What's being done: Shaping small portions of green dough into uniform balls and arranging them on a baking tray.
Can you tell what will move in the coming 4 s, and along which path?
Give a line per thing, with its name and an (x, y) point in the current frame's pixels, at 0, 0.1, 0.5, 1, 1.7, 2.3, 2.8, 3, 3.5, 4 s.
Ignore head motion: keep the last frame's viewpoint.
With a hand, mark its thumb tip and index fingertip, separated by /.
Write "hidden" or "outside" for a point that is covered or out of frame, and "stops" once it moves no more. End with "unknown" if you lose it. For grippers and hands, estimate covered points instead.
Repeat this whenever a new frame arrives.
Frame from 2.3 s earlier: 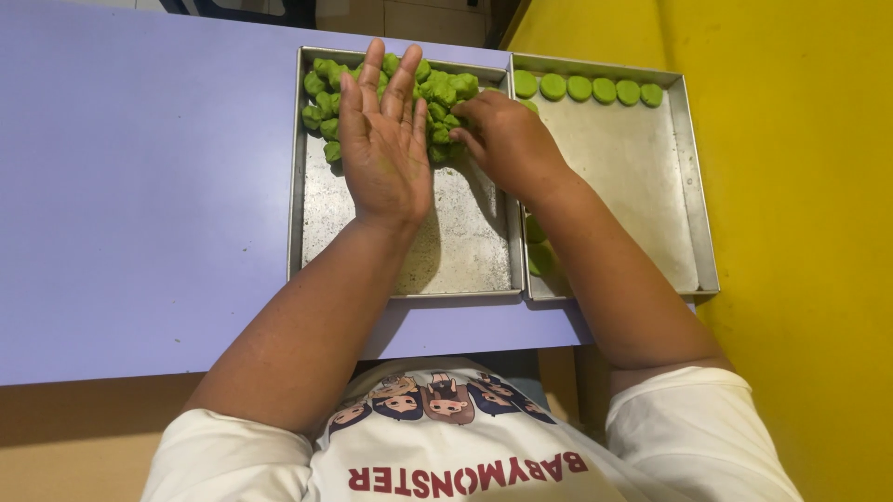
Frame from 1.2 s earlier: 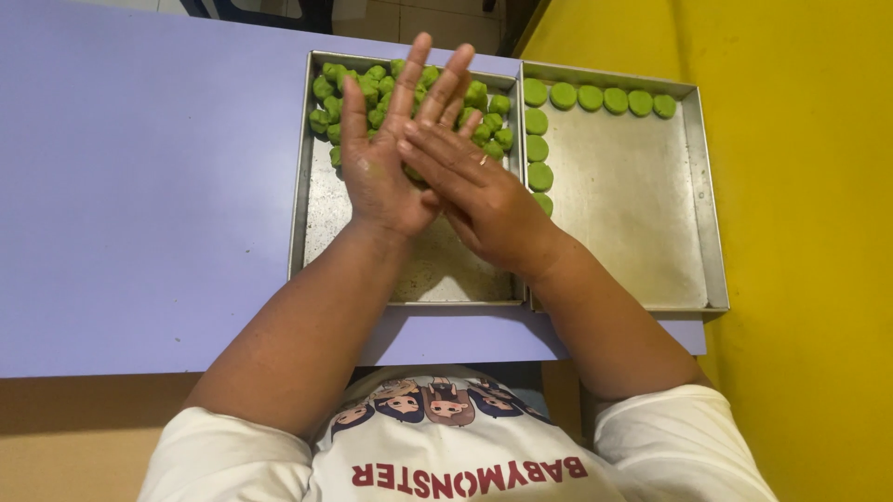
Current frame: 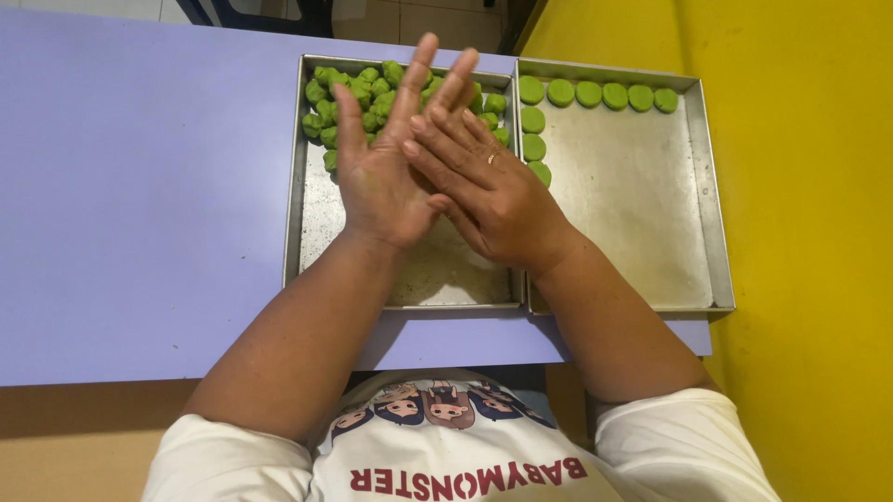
left hand: (332, 89)/(430, 37) (307, 88)/(390, 25) (302, 85)/(388, 20) (330, 89)/(410, 34) (309, 84)/(393, 23) (385, 90)/(474, 65) (366, 86)/(462, 60) (327, 82)/(412, 33) (381, 92)/(467, 63) (392, 92)/(480, 76)
right hand: (431, 198)/(411, 151) (419, 231)/(400, 191) (423, 218)/(406, 179) (402, 261)/(370, 214) (421, 220)/(405, 176) (400, 237)/(381, 187) (425, 193)/(413, 141) (406, 258)/(382, 211) (399, 250)/(377, 202) (416, 208)/(405, 150)

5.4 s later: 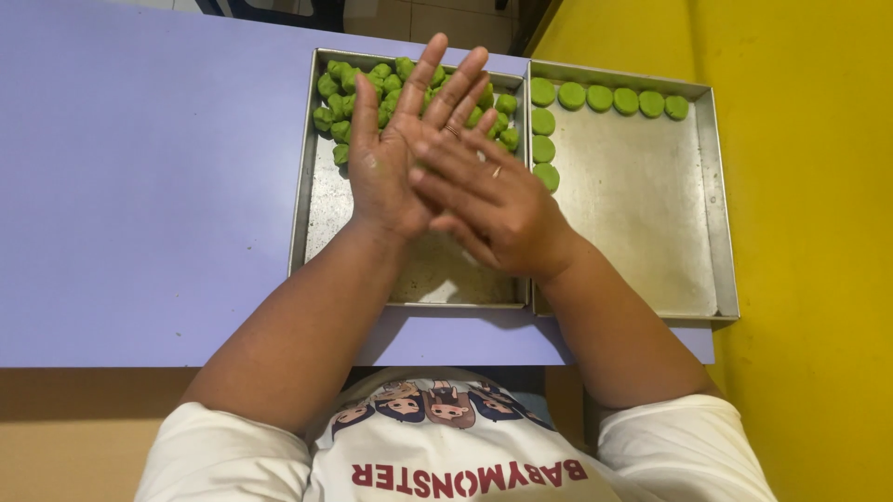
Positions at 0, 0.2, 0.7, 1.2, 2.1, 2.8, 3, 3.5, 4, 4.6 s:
green dough piece: hidden hidden (436, 156) hidden hidden hidden hidden (433, 150) (426, 160) (418, 172)
left hand: (354, 75)/(442, 35) (406, 88)/(498, 73) (371, 79)/(464, 46) (350, 76)/(439, 33) (375, 82)/(464, 49) (342, 74)/(432, 28) (393, 84)/(487, 61) (362, 76)/(451, 37) (350, 74)/(438, 32) (345, 70)/(446, 24)
right hand: (432, 224)/(415, 179) (418, 222)/(405, 164) (445, 184)/(435, 129) (438, 205)/(427, 159) (412, 252)/(391, 200) (434, 212)/(425, 164) (419, 225)/(400, 168) (439, 185)/(434, 127) (431, 223)/(411, 170) (429, 208)/(404, 164)

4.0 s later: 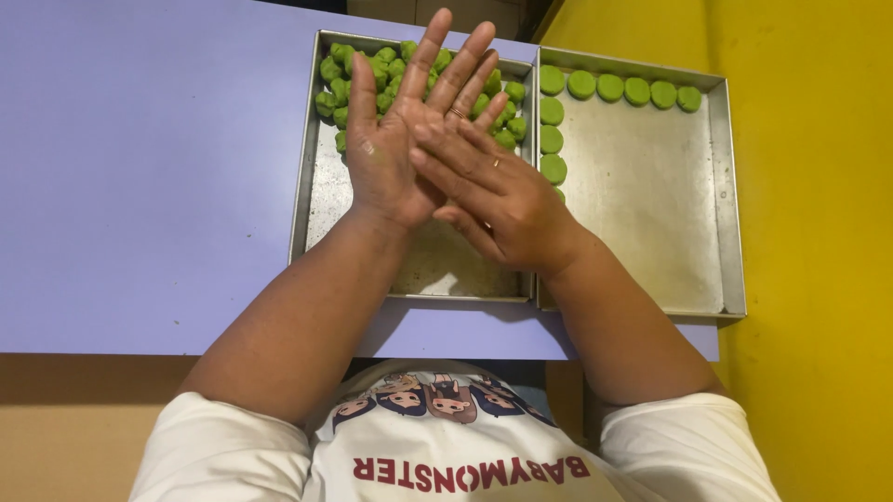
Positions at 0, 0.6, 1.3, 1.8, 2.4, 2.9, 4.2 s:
green dough piece: (432, 150) (422, 163) (420, 166) (423, 165) (423, 165) (427, 160) (444, 185)
left hand: (354, 58)/(446, 15) (349, 54)/(454, 7) (342, 53)/(459, 3) (338, 52)/(460, 4) (343, 57)/(459, 11) (344, 61)/(451, 12) (347, 81)/outside
right hand: (435, 215)/(416, 159) (434, 199)/(409, 153) (444, 194)/(417, 153) (467, 179)/(440, 134) (450, 192)/(424, 148) (435, 206)/(401, 176) (447, 185)/(457, 163)

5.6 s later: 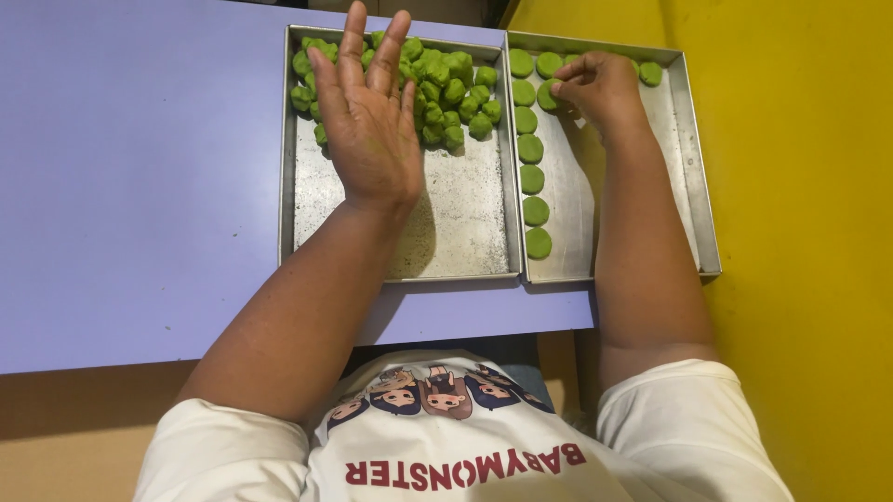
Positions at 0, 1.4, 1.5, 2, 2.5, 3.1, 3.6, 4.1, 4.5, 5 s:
green dough piece: hidden (455, 69) (456, 70) hidden hidden hidden hidden hidden hidden (420, 119)
left hand: (308, 63)/(359, 2) (320, 66)/(370, 9) (323, 62)/(374, 11) (331, 61)/(397, 8) (302, 51)/outside (341, 49)/(424, 0) (364, 52)/(447, 16) (342, 49)/(429, 4) (365, 50)/(451, 22) (338, 49)/(414, 8)
right hand: (552, 87)/(558, 80) (454, 82)/(442, 44) (455, 83)/(443, 46) (415, 166)/(388, 140) (418, 169)/(395, 138) (400, 213)/(370, 163) (413, 172)/(405, 108) (425, 152)/(413, 100) (421, 152)/(413, 96) (428, 145)/(419, 94)

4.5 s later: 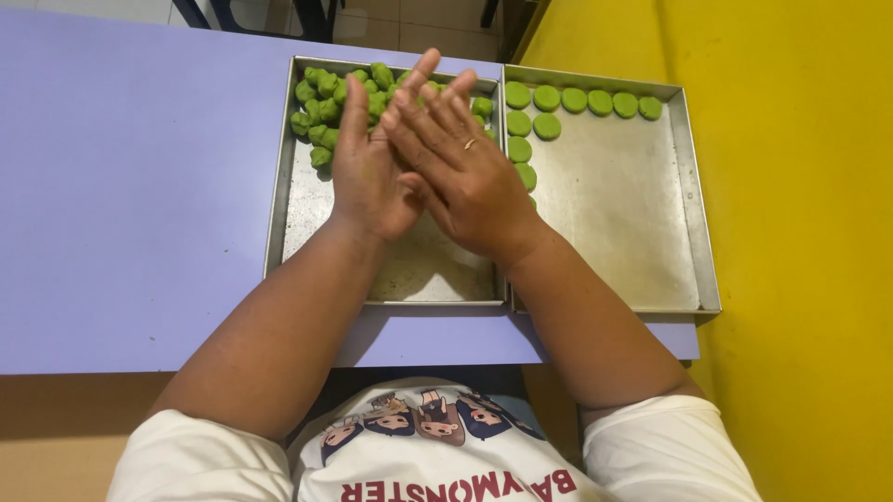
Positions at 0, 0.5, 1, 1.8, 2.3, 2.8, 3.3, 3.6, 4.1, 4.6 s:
left hand: (347, 78)/(435, 54) (320, 76)/(400, 40) (314, 74)/(393, 37) (323, 74)/(403, 39) (322, 71)/(401, 38) (323, 72)/(403, 38) (329, 75)/(407, 42) (330, 75)/(407, 43) (319, 71)/(403, 32) (330, 72)/(427, 40)
right hand: (399, 176)/(388, 122) (407, 169)/(396, 121) (403, 174)/(391, 123) (408, 176)/(393, 134) (410, 169)/(396, 130) (407, 170)/(395, 121) (407, 176)/(392, 135) (407, 177)/(392, 136) (394, 200)/(369, 145) (406, 174)/(392, 123)

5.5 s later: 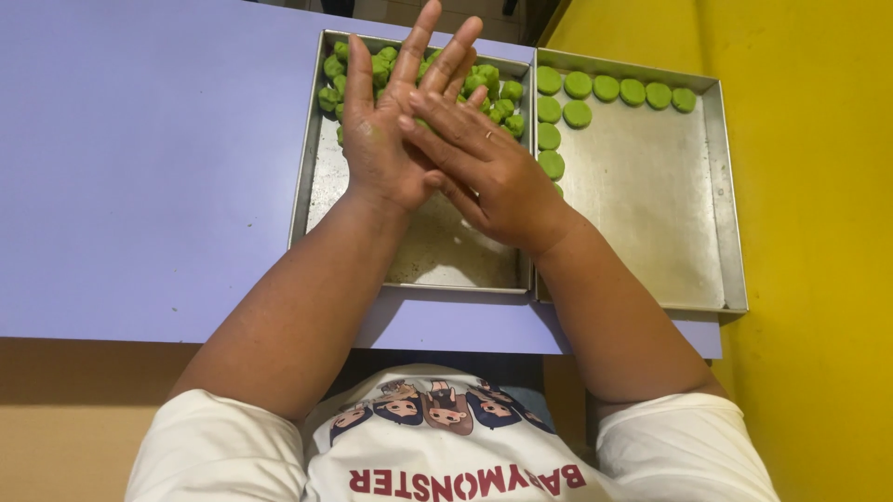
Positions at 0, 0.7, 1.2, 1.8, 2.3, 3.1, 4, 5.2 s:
left hand: (352, 41)/(436, 4) (359, 43)/(442, 8) (363, 43)/(445, 11) (364, 44)/(447, 11) (365, 43)/(449, 12) (364, 43)/(449, 12) (344, 42)/(432, 2) (387, 50)/(478, 29)

